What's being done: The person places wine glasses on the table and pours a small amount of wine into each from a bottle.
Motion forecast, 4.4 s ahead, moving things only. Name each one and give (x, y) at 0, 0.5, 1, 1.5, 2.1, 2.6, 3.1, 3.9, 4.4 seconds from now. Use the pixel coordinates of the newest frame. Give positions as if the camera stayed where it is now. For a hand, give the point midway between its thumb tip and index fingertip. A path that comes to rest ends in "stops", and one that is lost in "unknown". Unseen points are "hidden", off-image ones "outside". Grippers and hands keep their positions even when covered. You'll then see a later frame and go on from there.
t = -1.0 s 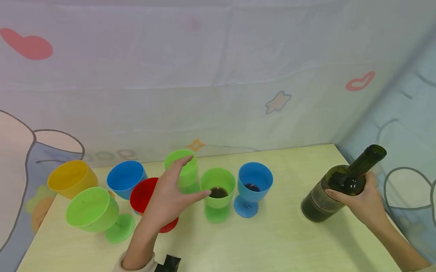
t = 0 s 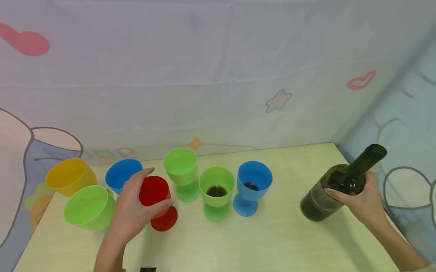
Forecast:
red plastic goblet: (155, 202) (153, 203) (154, 203) (154, 203) (158, 206) (159, 206) (159, 208) (172, 207) (182, 211)
dark green wine bottle: (337, 187) (337, 187) (337, 187) (337, 188) (336, 188) (336, 188) (335, 187) (322, 190) (304, 190)
left hand: (165, 179) (154, 190) (154, 190) (155, 188) (157, 192) (157, 192) (159, 192) (174, 193) (186, 197)
right hand: (334, 177) (334, 177) (334, 177) (334, 177) (334, 178) (334, 177) (330, 176) (312, 182) (299, 189)

